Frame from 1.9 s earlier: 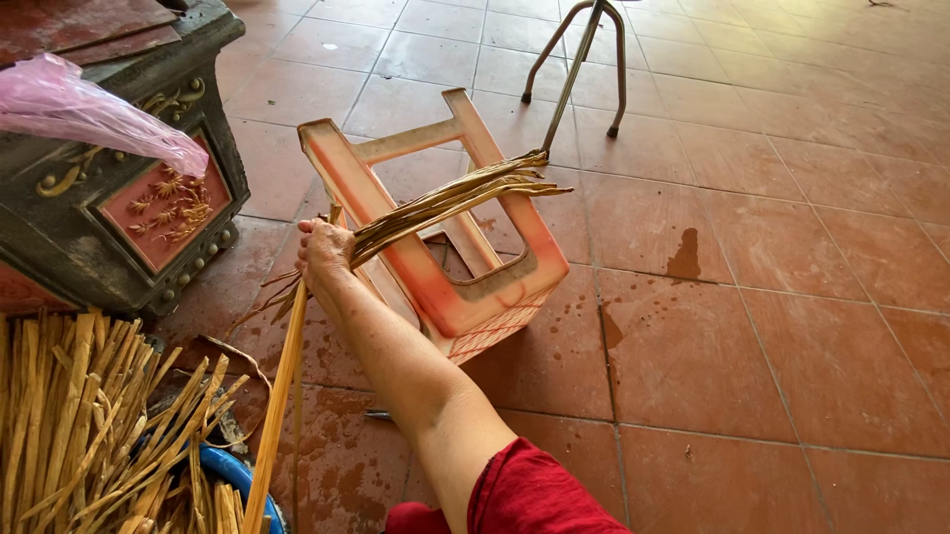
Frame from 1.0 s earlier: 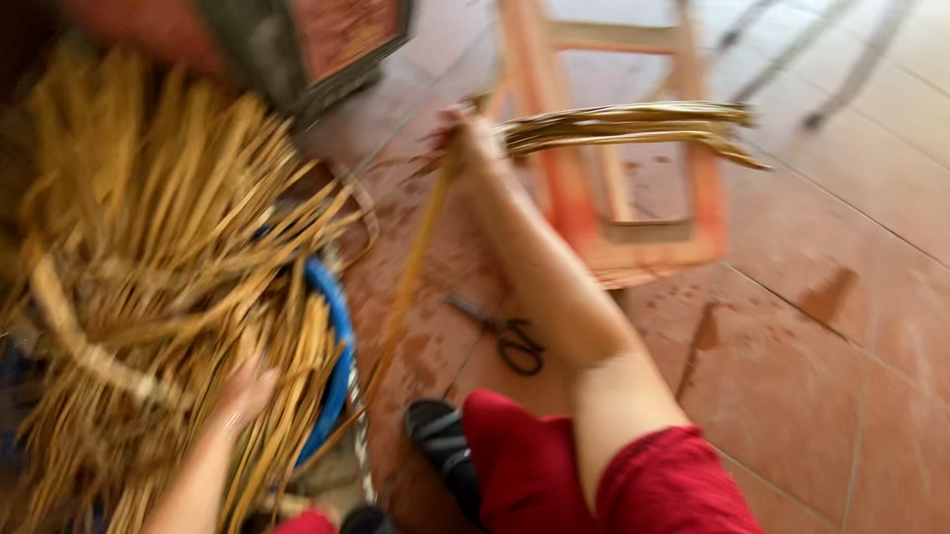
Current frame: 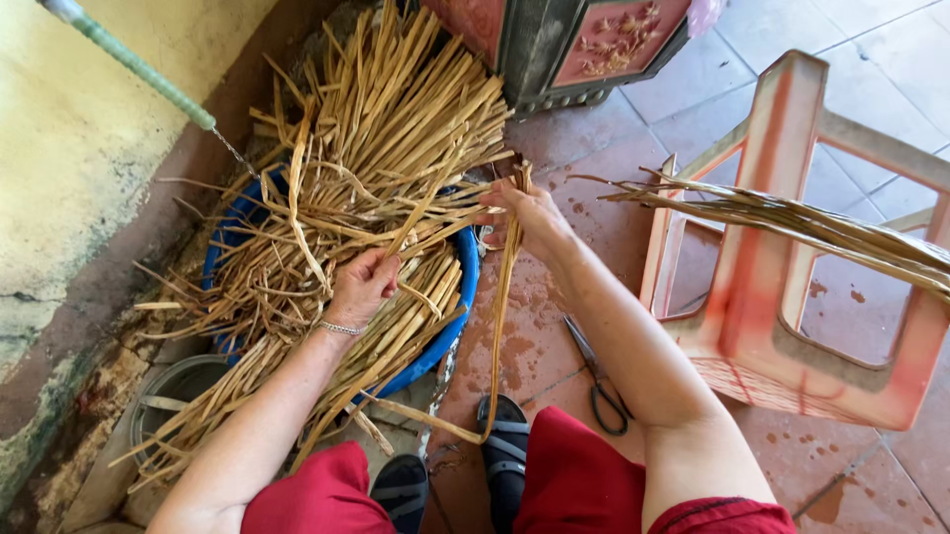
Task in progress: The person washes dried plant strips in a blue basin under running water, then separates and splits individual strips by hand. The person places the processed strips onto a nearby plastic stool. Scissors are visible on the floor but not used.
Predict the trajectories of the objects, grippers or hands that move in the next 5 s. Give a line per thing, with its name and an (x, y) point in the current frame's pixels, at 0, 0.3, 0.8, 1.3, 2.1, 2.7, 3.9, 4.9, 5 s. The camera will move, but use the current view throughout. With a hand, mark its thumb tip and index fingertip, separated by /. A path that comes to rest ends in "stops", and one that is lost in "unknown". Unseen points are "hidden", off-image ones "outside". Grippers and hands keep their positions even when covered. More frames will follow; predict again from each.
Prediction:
bundle of dried plant strips: (506, 270) (492, 274) (498, 272) (501, 269) (597, 213) (650, 215) (537, 249) (542, 212) (550, 210)
single dried plant strip: (414, 220) (422, 205) (456, 239) (499, 212) (560, 229) hidden hidden hidden hidden
single dried plant strip: hidden hidden hidden hidden hidden hidden (477, 279) (457, 330) (458, 331)
left hand: (397, 260)/(403, 260) (409, 258)/(416, 261) (432, 244)/(428, 229) (502, 210)/(505, 224) (530, 285)/(519, 294) (382, 348)/(392, 337) (500, 225)/(499, 207) (523, 247)/(523, 272) (523, 257)/(522, 282)
right hand: (506, 183)/(494, 189) (503, 189)/(488, 198) (479, 196)/(470, 202) (514, 175)/(500, 188) (680, 146)/(667, 146) (756, 136)/(731, 138) (526, 168)/(517, 173) (588, 130)/(573, 134) (612, 128)/(598, 130)

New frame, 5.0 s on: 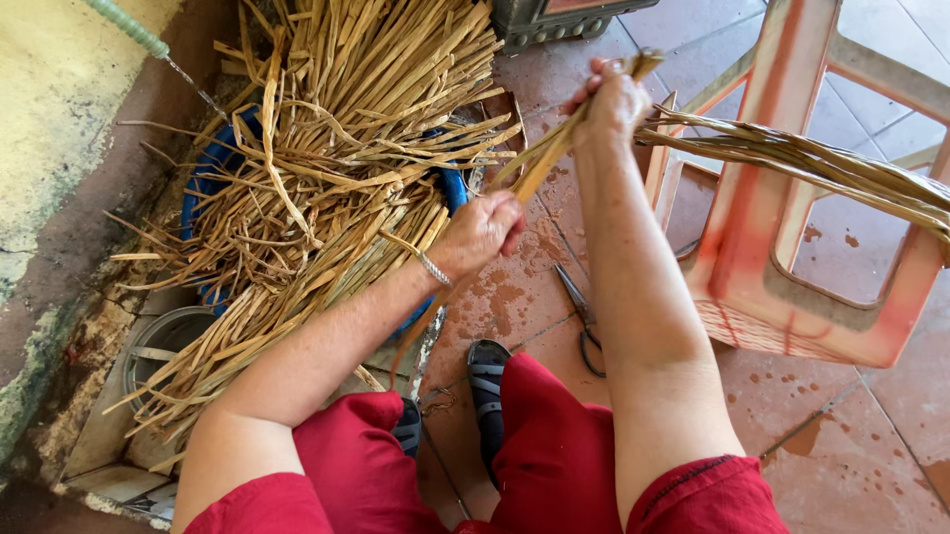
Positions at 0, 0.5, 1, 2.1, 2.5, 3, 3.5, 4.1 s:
bundle of dried plant strips: (546, 154) (611, 171) (642, 164) (511, 186) (510, 180) (571, 161) (618, 160) (647, 165)
single dried plant strip: (453, 282) (508, 255) (523, 245) hidden hidden hidden hidden hidden
single dried plant strip: hidden hidden hidden (450, 219) (454, 230) (528, 203) (524, 238) (509, 252)
left hand: (517, 203)/(517, 229) (480, 282)/(471, 306) (388, 308)/(401, 303) (485, 120)/(481, 105) (516, 124)/(515, 142) (526, 210)/(521, 236) (495, 266)/(488, 295) (403, 322)/(394, 344)
right hand: (613, 65)/(598, 68) (741, 73)/(726, 70) (766, 58)/(745, 58) (497, 80)/(481, 84) (545, 69)/(523, 74) (646, 64)/(630, 65) (734, 65)/(716, 61) (811, 65)/(800, 53)

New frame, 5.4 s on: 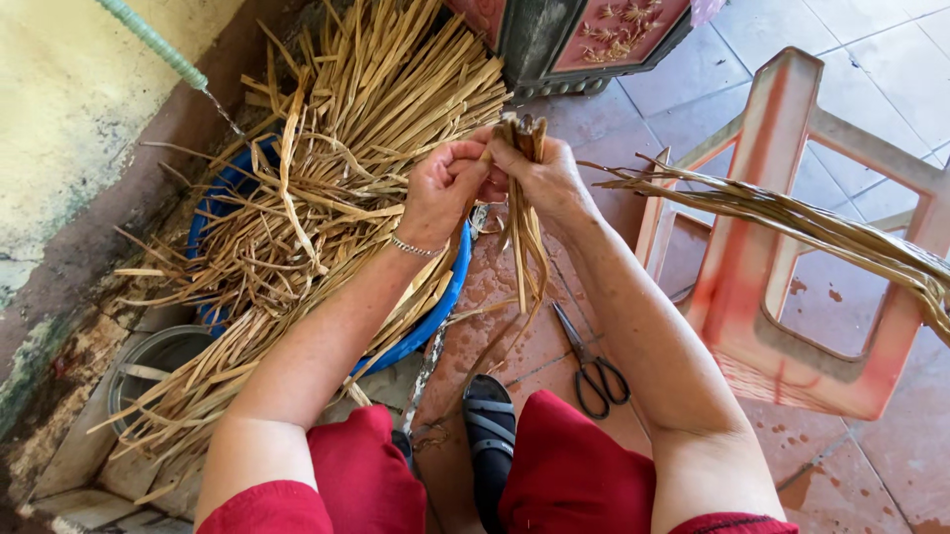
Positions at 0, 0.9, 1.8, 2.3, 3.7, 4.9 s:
bundle of dried plant strips: (522, 223) (578, 189) (643, 177) (637, 201) (520, 231) (575, 187)
single dried plant strip: hidden hidden hidden (422, 259) (468, 283) (512, 247)
left hand: (484, 159)/(489, 154) (510, 257)/(505, 278) (387, 318)/(394, 310) (409, 285)/(414, 280) (506, 183)/(510, 209) (507, 262)/(510, 286)
right hand: (492, 135)/(478, 144) (642, 109)/(630, 110) (755, 81)/(741, 82) (698, 102)/(700, 101) (524, 119)/(514, 135) (636, 89)/(621, 103)

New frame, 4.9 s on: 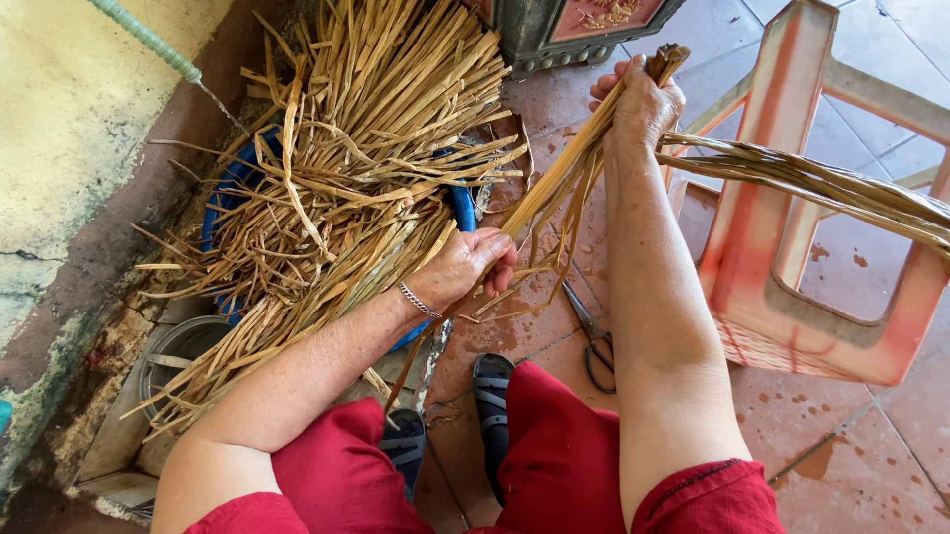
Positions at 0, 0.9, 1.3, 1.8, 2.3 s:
bundle of dried plant strips: (576, 160) (474, 215) (516, 239) (525, 249) (520, 251)
single dried plant strip: hidden (440, 215) (412, 204) (291, 213) (430, 191)
left hand: (505, 240)/(509, 264) (447, 233)/(451, 241) (409, 223)/(403, 200) (404, 197)/(404, 185) (416, 200)/(412, 185)
right hand: (641, 53)/(625, 70) (458, 232)/(434, 199) (464, 201)/(451, 192) (460, 205)/(462, 207) (459, 208)/(460, 197)

